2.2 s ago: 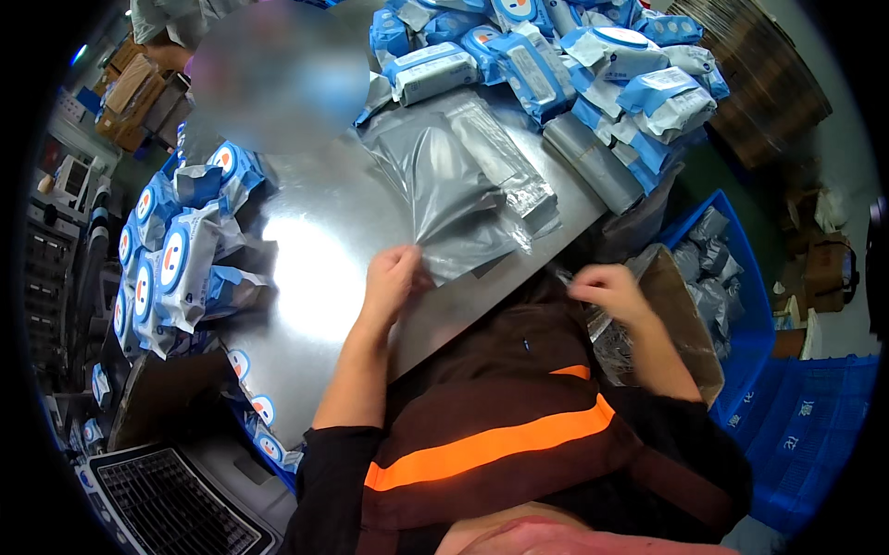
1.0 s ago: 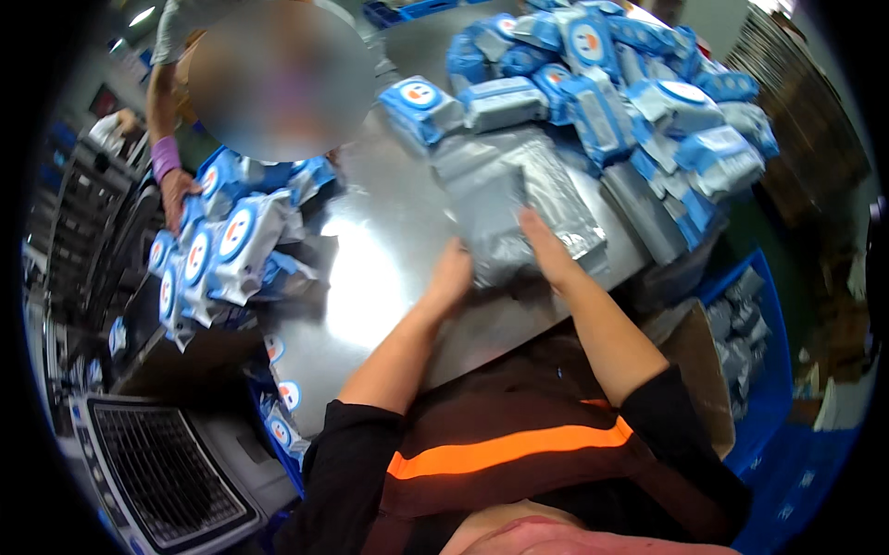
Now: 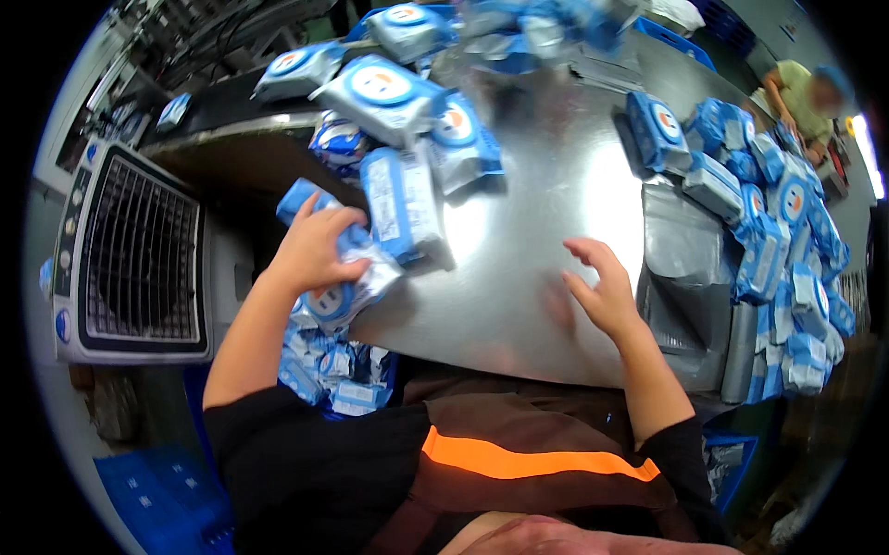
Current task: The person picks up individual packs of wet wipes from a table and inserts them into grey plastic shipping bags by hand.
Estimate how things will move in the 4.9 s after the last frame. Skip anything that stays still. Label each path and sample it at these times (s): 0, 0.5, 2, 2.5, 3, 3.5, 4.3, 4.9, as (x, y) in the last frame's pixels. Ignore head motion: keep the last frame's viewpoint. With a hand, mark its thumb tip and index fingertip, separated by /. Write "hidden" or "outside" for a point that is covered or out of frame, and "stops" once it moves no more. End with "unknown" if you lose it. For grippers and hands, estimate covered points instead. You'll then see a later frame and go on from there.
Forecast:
stack of grey plastic shipping bags: (686, 284) (686, 284) (686, 284) (686, 284) (670, 272) (680, 291) (719, 295) (719, 295)
blue and white wet wipes pack: (382, 97) (441, 122) hidden hidden hidden hidden hidden hidden
blue and white wet wipes pack: (403, 205) (417, 218) hidden hidden hidden hidden hidden hidden
blue and white wet wipes pack: (713, 186) (713, 186) (721, 159) (731, 154) stops
pile of blue and white wet wipes packs: (775, 236) (775, 236) (776, 221) (781, 214) (786, 233) stops
blue and white wet wipes pack: hidden hidden hidden hidden (406, 58) (461, 103) (700, 314) (758, 366)
grey plastic shipping bag: hidden hidden hidden hidden hidden hidden (709, 295) (687, 296)
left hand: (360, 261)/(356, 221) (435, 221)/(393, 156) (700, 168)/(684, 133) (682, 187)/(679, 161) (638, 306)/(647, 257) (500, 118)/(485, 81) (573, 288)/(591, 272) (655, 321)/(665, 302)
right hand: (572, 277)/(575, 243) (432, 117)/(457, 93) (731, 202)/(774, 209) (739, 201)/(765, 195) (674, 313)/(707, 300) (669, 320)/(693, 302) (670, 315)/(689, 275) (735, 377)/(746, 345)

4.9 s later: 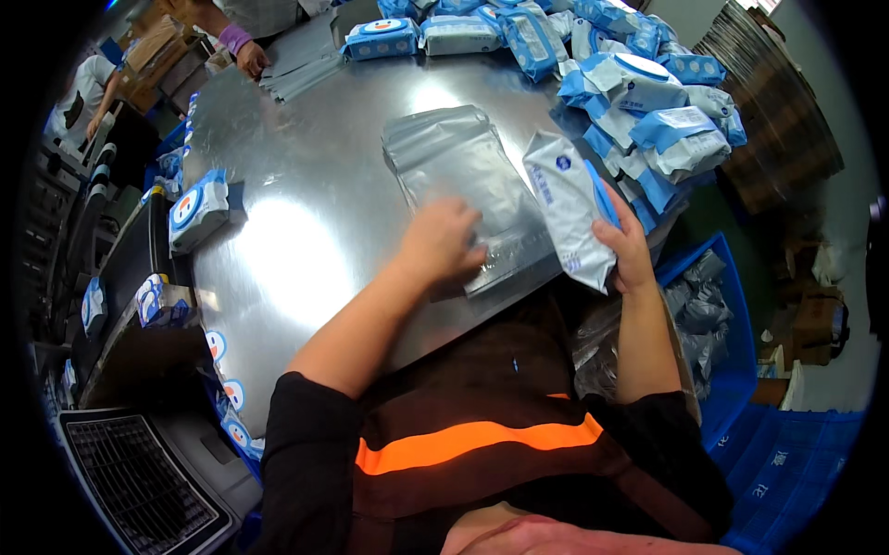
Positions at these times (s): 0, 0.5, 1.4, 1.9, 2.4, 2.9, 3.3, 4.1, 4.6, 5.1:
stack of grey plastic shipping bags: (465, 194) (465, 194) (465, 194) (465, 194) (465, 194) (465, 194) (465, 194) (465, 194) (458, 181) (477, 221)
blue and white wet wipes pack: (572, 208) (523, 242) (478, 233) hidden hidden hidden hidden hidden hidden hidden
grey plastic shipping bag: (469, 198) (461, 173) (457, 171) (430, 178) (421, 190) (432, 197) (424, 216) (421, 189) (544, 239) hidden
left hand: (471, 241)/(468, 217) (461, 212)/(458, 205) (464, 260)/(442, 213) (451, 253)/(419, 216) (410, 241)/(410, 263) (400, 247)/(399, 271) (374, 265)/(372, 284) (389, 211)/(381, 191) (435, 220)/(436, 191) (475, 275)/(467, 229)
right hand: (592, 227)/(589, 183) (539, 270)/(536, 215) (483, 238)/(523, 171) (478, 197)/(487, 166) (452, 252)/(458, 233) (601, 327)/(604, 332) (597, 282)/(604, 257) (462, 188)/(478, 187) (598, 244)/(565, 234) (656, 282)/(671, 265)

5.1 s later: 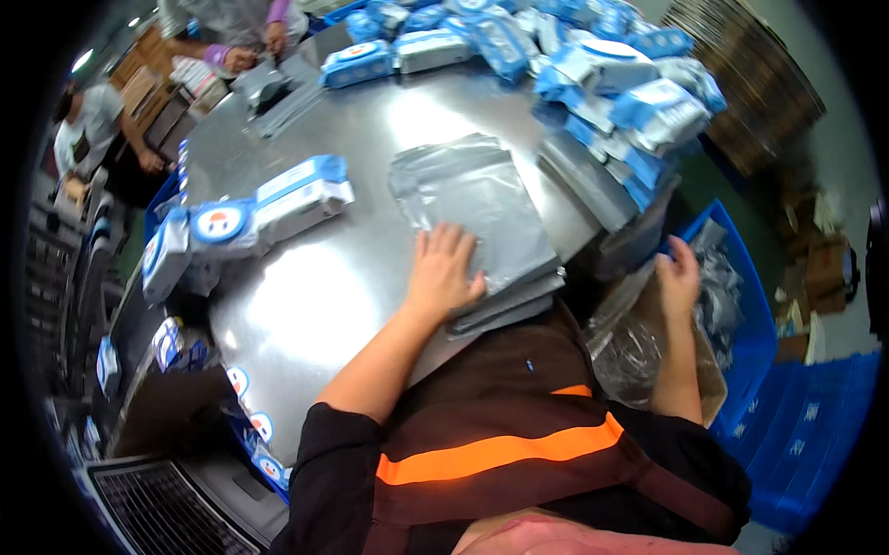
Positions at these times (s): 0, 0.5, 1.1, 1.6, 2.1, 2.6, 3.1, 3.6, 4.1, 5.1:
stack of grey plastic shipping bags: (476, 225) (452, 211) stops
blue and white wet wipes pack: (301, 196) (308, 191) (491, 158) (527, 275) (514, 251) (517, 253) (515, 240) (494, 251) hidden hidden
grey plastic shipping bag: (476, 219) (476, 219) (476, 219) (463, 199) (462, 188) (480, 179) (488, 171) (451, 178) (432, 174) (445, 208)
left hand: (483, 278)/(468, 235) (501, 290)/(477, 225) (485, 284)/(475, 241) (462, 245)/(459, 243) (459, 228)/(459, 219) (459, 230)/(457, 214) (467, 234)/(457, 228) (456, 264)/(446, 247) (457, 251)/(438, 239) (410, 256)/(412, 278)
right hand: (660, 258)/(672, 239) (345, 203)/(320, 153) (491, 192)/(513, 138) (574, 313)/(543, 278) (552, 299)/(523, 266) (538, 298)/(521, 248) (520, 280)/(526, 223) (522, 274)/(504, 199) (473, 189)/(484, 161) (635, 337)/(635, 341)

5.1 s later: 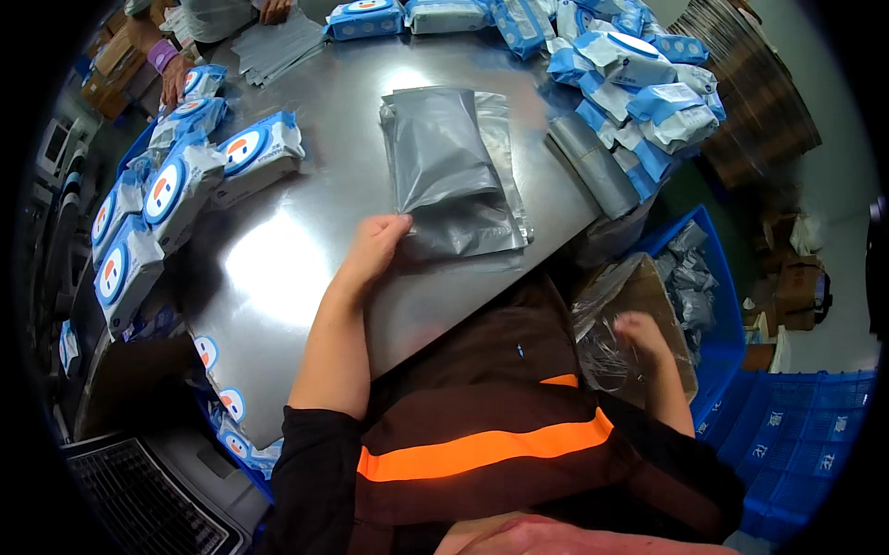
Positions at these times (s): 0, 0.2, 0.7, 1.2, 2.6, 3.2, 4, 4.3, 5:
grey plastic shipping bag: (447, 173) (444, 178) (448, 150) (445, 168) hidden hidden hidden hidden hidden
blue and white wet wipes pack: (258, 155) (258, 155) (258, 155) (258, 155) (343, 210) (553, 179) (494, 219) (495, 217) (476, 216)
grey plastic shipping bag: hidden hidden hidden hidden (463, 172) (463, 172) (450, 133) (449, 133) (432, 144)
left hand: (406, 219)/(405, 243) (374, 220)/(373, 200) (407, 185)/(412, 165) (412, 193)/(408, 168) (316, 253)/(307, 213) (426, 245)/(419, 236) (430, 178)/(432, 170) (433, 186)/(438, 175) (439, 225)/(422, 203)
right hand: (617, 327)/(616, 331) (628, 323)/(631, 313) (499, 177)/(499, 181) (474, 157)/(475, 152) (351, 258)/(362, 175) (553, 209)/(570, 163) (504, 266)/(504, 204) (499, 239)/(516, 187) (498, 257)/(494, 179)

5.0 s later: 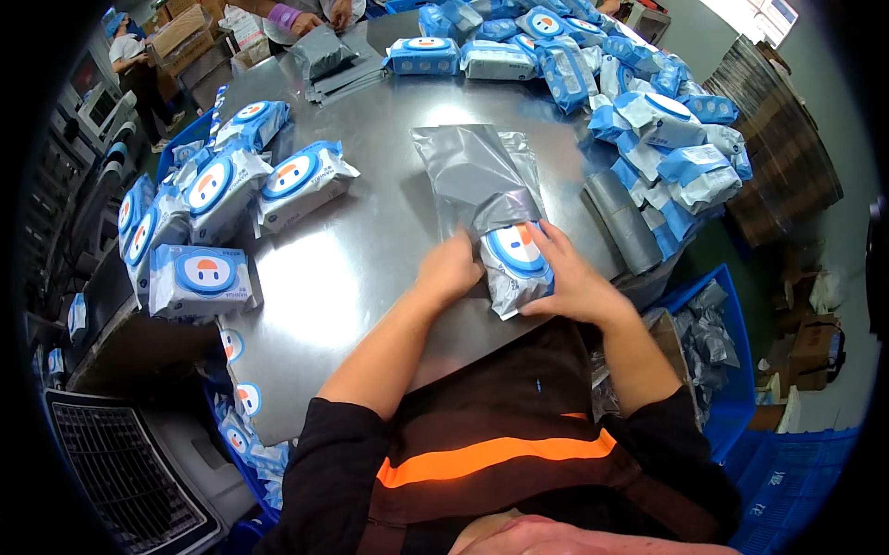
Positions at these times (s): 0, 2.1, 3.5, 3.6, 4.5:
grey plastic shipping bag: (479, 187) (459, 215) (563, 282) (618, 298) hidden
blue and white wet wipes pack: (303, 183) (303, 183) (350, 155) (320, 167) (390, 282)
left hand: (477, 264)/(464, 242) (420, 264)/(422, 284) (354, 163)/(334, 130) (321, 162)/(300, 148) (371, 323)/(336, 279)
right hand: (529, 300)/(534, 227) (651, 405)/(656, 398) (609, 291)/(594, 271) (664, 312)/(654, 304) (395, 358)/(430, 266)

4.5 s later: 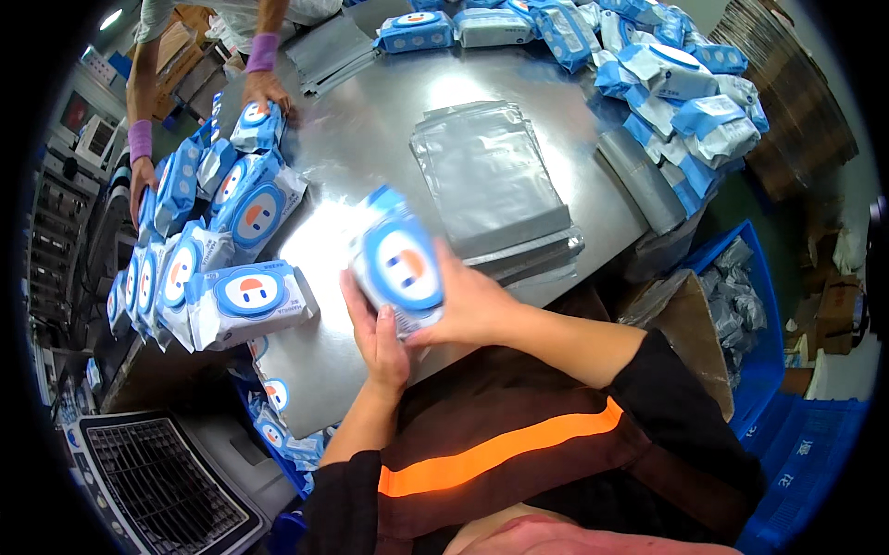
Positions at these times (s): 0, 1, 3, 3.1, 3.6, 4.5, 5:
blue and white wet wipes pack: (397, 264) (591, 191) (547, 235) (524, 250) hidden hidden hidden
grey plastic shipping bag: (489, 178) (483, 179) (498, 162) (481, 180) (477, 187) (482, 211) (479, 197)
left hand: (382, 307)/(343, 267) (492, 235)/(491, 228) (505, 263)/(486, 218) (507, 269)/(496, 239) (468, 250)/(460, 271) (446, 265)/(449, 290) (449, 267)/(477, 236)
right hand: (411, 340)/(441, 242) (613, 226)/(603, 166) (531, 227)/(569, 175) (528, 259)/(540, 185) (537, 226)/(546, 201) (662, 329)/(660, 326) (549, 243)/(538, 228)

